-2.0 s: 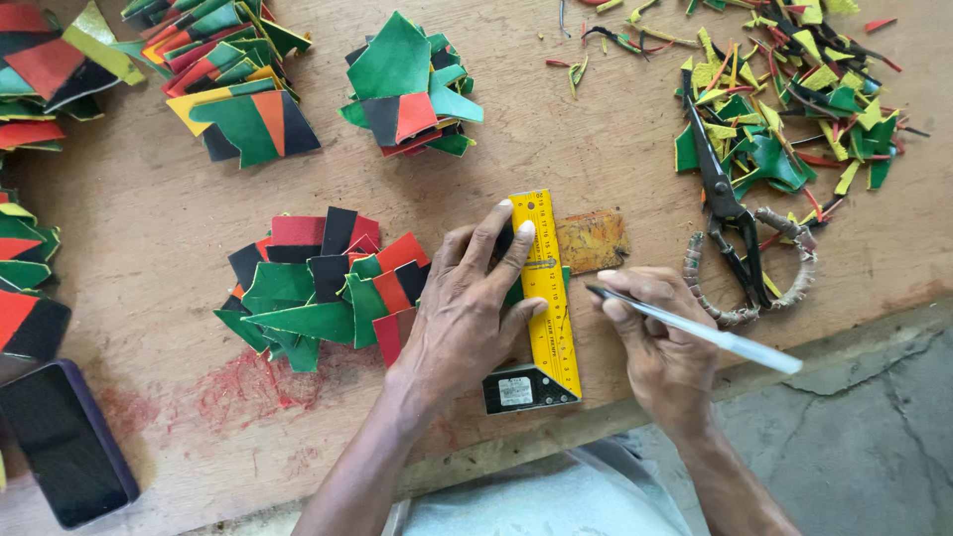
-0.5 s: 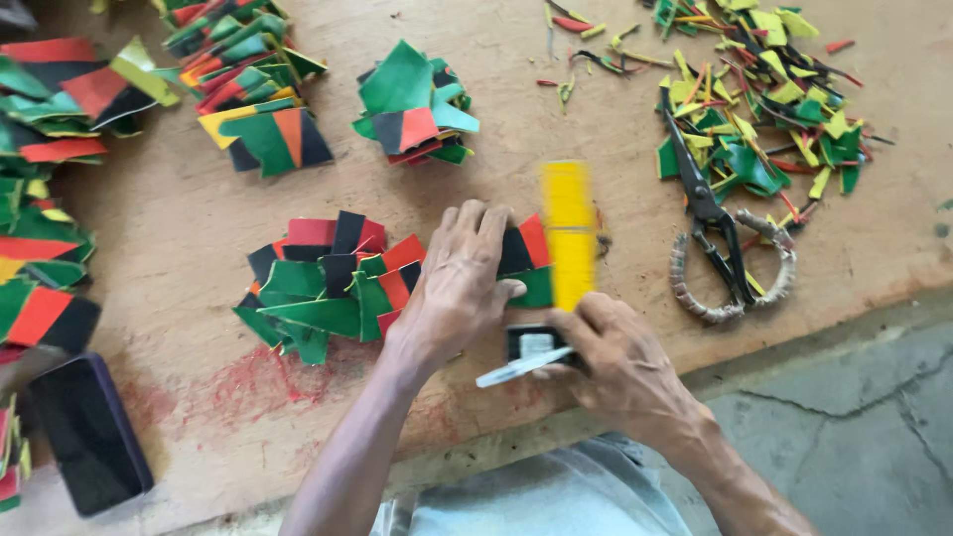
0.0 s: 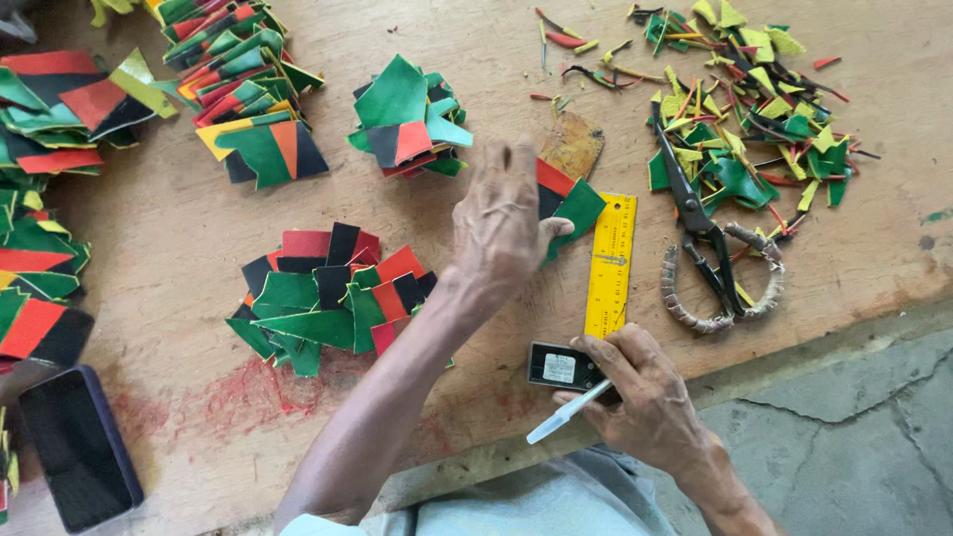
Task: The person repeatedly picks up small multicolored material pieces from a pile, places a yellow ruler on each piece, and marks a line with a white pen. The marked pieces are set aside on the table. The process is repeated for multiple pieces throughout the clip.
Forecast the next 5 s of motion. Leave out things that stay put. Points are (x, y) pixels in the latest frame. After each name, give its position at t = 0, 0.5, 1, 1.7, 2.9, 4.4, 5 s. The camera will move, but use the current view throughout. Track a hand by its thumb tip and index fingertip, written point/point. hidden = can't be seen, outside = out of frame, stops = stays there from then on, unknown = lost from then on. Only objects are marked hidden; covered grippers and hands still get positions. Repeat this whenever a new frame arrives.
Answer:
yellow try-square ruler: (606, 295) (608, 290) (605, 294) (501, 318) (603, 284) (557, 263) (557, 263)
white pen: (573, 409) (578, 411) (588, 417) (515, 462) (579, 419) (565, 273) (564, 242)
rusty rectangular template plate: (567, 155) (550, 180) (550, 180) (550, 180) (515, 241) (513, 242) (524, 247)
green, orange and black patchwork piece: (557, 201) (517, 253) (527, 289) (486, 286) (484, 262) (488, 258) (493, 251)
left hand: (569, 228)/(525, 154) (496, 244)/(481, 235) (498, 274)/(532, 196) (490, 336)/(471, 248) (492, 304)/(476, 237) (501, 303)/(481, 247) (495, 290)/(488, 244)
right hand: (562, 399)/(581, 340) (592, 388)/(580, 334) (573, 391)/(582, 337) (524, 435)/(506, 376) (571, 388)/(582, 334) (554, 267)/(548, 210) (578, 233)/(542, 205)

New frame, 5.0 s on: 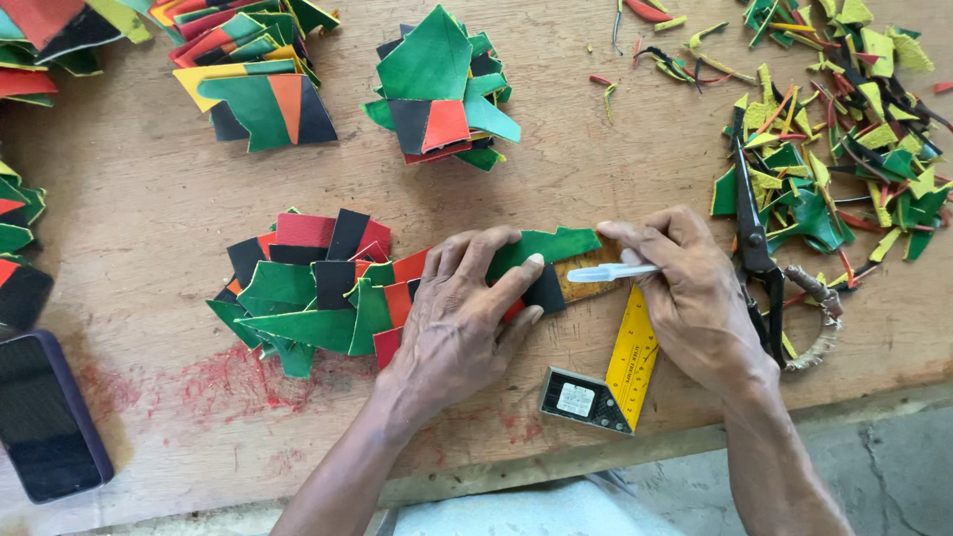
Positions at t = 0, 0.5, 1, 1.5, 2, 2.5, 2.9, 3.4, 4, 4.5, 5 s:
yellow try-square ruler: (636, 339) (636, 339) (636, 339) (694, 345) (713, 362) (571, 372) (572, 365) (583, 364) (583, 363) (565, 368) (561, 360)
white pen: (621, 271) (535, 381) (545, 432) (608, 430) (611, 466) (518, 473) (518, 469) (521, 473) (522, 477) (757, 388) (699, 333)
rusty rectangular template plate: (581, 278) (582, 272) (582, 272) (622, 278) (638, 206) stops
green, orange and black patchwork piece: (536, 268) (522, 265) (538, 275) (590, 258) (573, 300) (532, 305) (534, 306) (536, 307) (533, 306) (525, 304) (525, 302)
left hand: (534, 316)/(536, 263) (530, 316)/(533, 275) (538, 319)/(535, 267) (567, 290)/(611, 188) (563, 297)/(582, 235) (517, 334)/(530, 280) (522, 346)/(537, 286) (526, 346)/(541, 285) (549, 366)/(537, 286) (548, 368)/(551, 295) (541, 366)/(543, 293)
right hand: (639, 262)/(604, 225) (584, 343)/(534, 289) (566, 425)/(555, 358) (635, 431)/(642, 381) (638, 443)/(647, 400) (557, 449)/(537, 401) (557, 446)/(536, 402) (554, 446)/(535, 402) (548, 451)/(535, 403) (661, 347)/(639, 311) (615, 313)/(608, 297)

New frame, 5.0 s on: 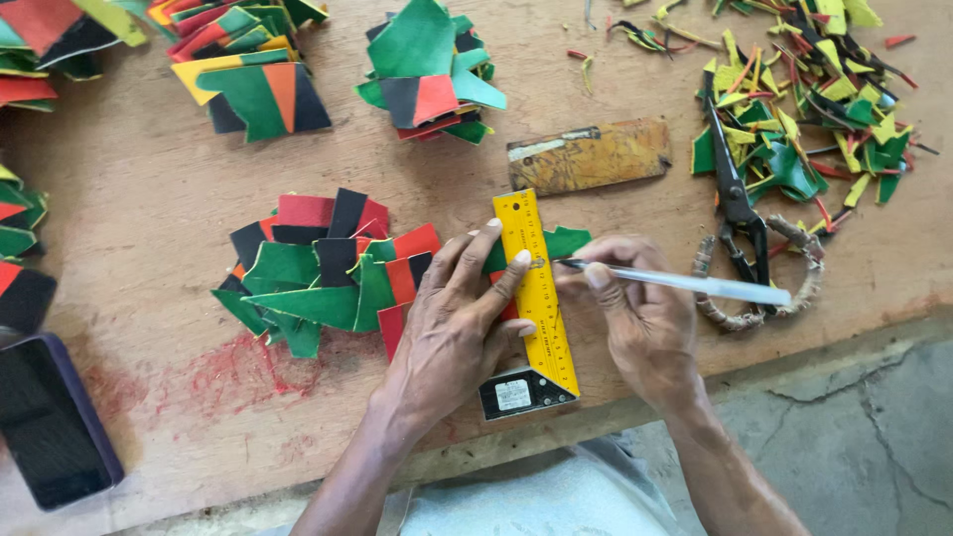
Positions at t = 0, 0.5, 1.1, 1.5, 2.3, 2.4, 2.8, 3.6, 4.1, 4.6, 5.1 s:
yellow try-square ruler: (536, 301) (536, 301) (533, 301) (563, 298) (658, 275) (658, 276) (661, 274) (655, 274) (658, 270) (658, 272) (650, 282)
white pen: (673, 280) (652, 265) (650, 268) (529, 412) (590, 352) (591, 352) (592, 347) (593, 344) (596, 340) (597, 343) (668, 239)
green, orange and black patchwork piece: (506, 270) (506, 268) (502, 269) (514, 271) (441, 88) (424, 68) stops
red, brown and green striped piece: (395, 328) (395, 328) (395, 328) (395, 328) (395, 328) (395, 328) (395, 328) (395, 328) (417, 344) (506, 286) (521, 271)
left hand: (527, 330)/(523, 259) (529, 329)/(522, 258) (528, 332)/(520, 259) (515, 314)/(487, 225) (395, 84)/(359, 44) (387, 49)/(354, 11) (458, 147)/outside (414, 331)/(418, 253) (425, 364)/(399, 308) (488, 317)/(461, 259) (523, 310)/(522, 200)
right hand: (592, 270)/(585, 256) (577, 255)/(577, 236) (573, 279)/(575, 268) (546, 421)/(547, 363) (583, 363)/(609, 317) (580, 364)/(610, 318) (580, 363)/(611, 317) (581, 363)/(608, 311) (583, 358)/(613, 307) (587, 366)/(614, 307) (640, 200)/(644, 154)

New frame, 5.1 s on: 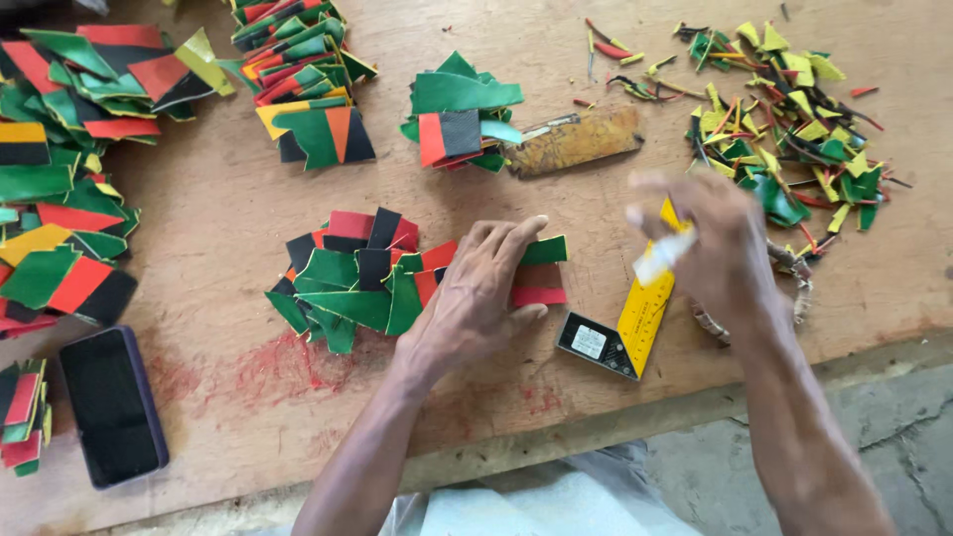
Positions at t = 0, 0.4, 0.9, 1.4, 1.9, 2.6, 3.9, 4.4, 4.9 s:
yellow try-square ruler: (646, 298) (646, 298) (646, 298) (646, 298) (646, 298) (553, 296) stops
white pen: (666, 256) (651, 203) (610, 297) (617, 302) (619, 415) (559, 452) (568, 450) (570, 449) (705, 281)
rusty rectangular template plate: (573, 143) (588, 200) (579, 251) (586, 255) (633, 124) stops
red, brown and green striped piece: (538, 272) (528, 251) (537, 243) (543, 246) (540, 254) (538, 250) (549, 244) (548, 244) (541, 246)
left hand: (538, 314)/(541, 215) (537, 297)/(528, 197) (542, 298)/(528, 200) (543, 304)/(546, 249) (539, 303)/(541, 247) (527, 296)/(534, 215) (530, 296)/(543, 243) (532, 300)/(542, 243) (543, 307)/(549, 246)
right hand: (641, 223)/(643, 184) (628, 224)/(621, 166) (585, 292)/(585, 223) (591, 291)/(587, 223) (597, 384)/(604, 307) (537, 409)/(537, 352) (541, 412)/(537, 354) (538, 412)/(536, 354) (658, 302)/(621, 301)

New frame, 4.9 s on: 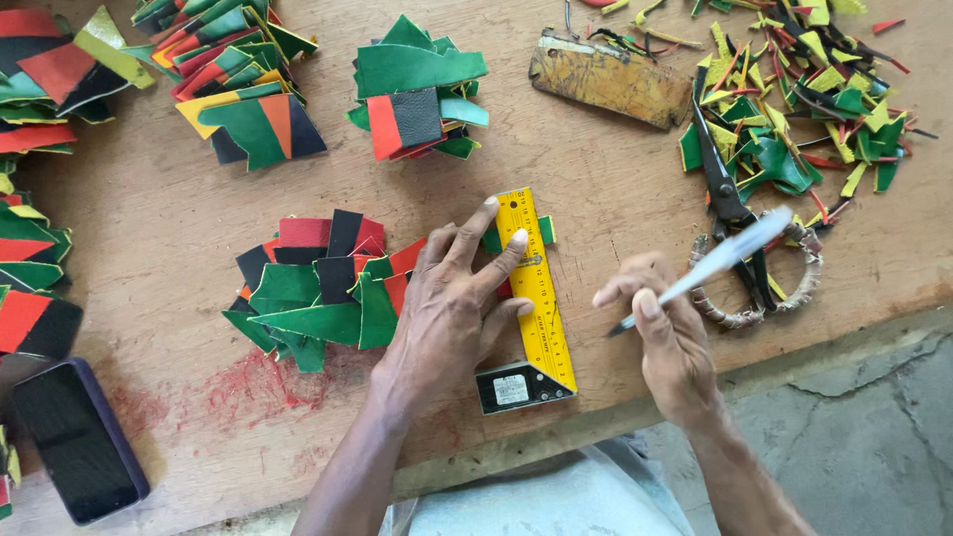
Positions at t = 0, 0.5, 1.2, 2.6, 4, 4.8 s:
yellow try-square ruler: (535, 298) (526, 302) (524, 304) (644, 277) (564, 307) (564, 304)
white pen: (700, 272) (643, 253) (633, 323) (621, 415) (543, 442) (538, 440)
red, brown and green striped piece: (506, 256) (499, 264) (498, 266) (554, 262) (529, 267) (528, 265)
left hand: (522, 308)/(523, 242) (522, 312)/(518, 242) (520, 318)/(516, 246) (526, 272)/(495, 263) (523, 301)/(531, 241) (524, 301)/(532, 240)
right hand: (648, 300)/(607, 297) (568, 236)/(571, 222) (579, 345)/(566, 328) (597, 388)/(616, 332) (538, 425)/(541, 370) (536, 423)/(540, 367)

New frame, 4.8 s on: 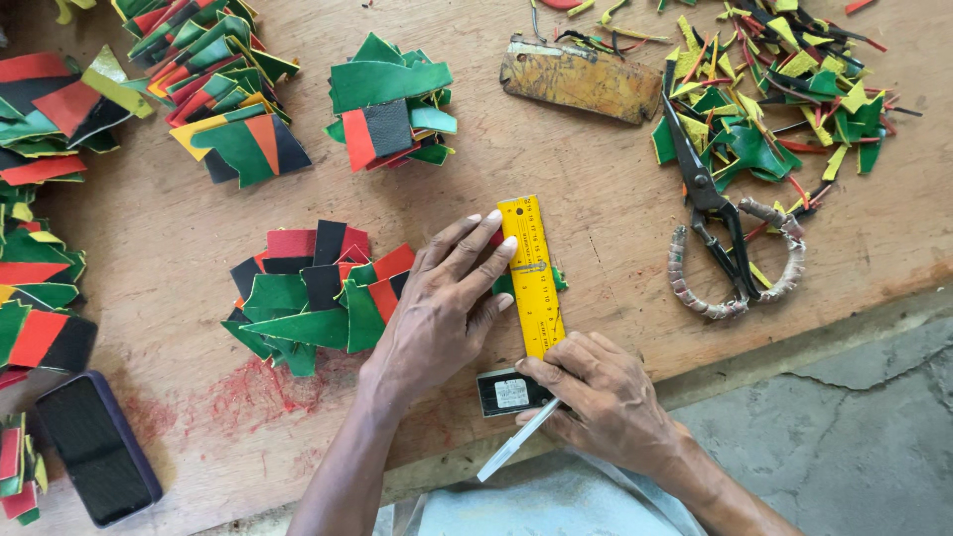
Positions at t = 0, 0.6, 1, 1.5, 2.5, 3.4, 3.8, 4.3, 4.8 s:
yellow try-square ruler: (536, 301) (534, 301) (536, 305) (535, 306) (593, 281) (599, 274) (605, 277) stops
white pen: (523, 435) (517, 430) (681, 330) (640, 318) (555, 370) (563, 363) (562, 363) (566, 359) (565, 354)
red, brown and green striped piece: (508, 266) (507, 268) (507, 268) (503, 272) (519, 270) (374, 131) (330, 117) stops
left hand: (505, 301)/(510, 242) (521, 315)/(510, 241) (522, 313)/(511, 241) (521, 315)/(508, 242) (518, 320)/(498, 224) (340, 112)/(316, 103) (421, 188)/(361, 6) (380, 334)/(384, 282) (389, 336)/(399, 292)
right hand: (522, 419)/(522, 364) (541, 420)/(523, 368) (610, 308)/(605, 281) (572, 299)/(575, 281) (559, 393)/(559, 336) (560, 376)/(568, 320) (559, 375)/(570, 321) (560, 379)/(570, 314) (559, 374)/(569, 310)

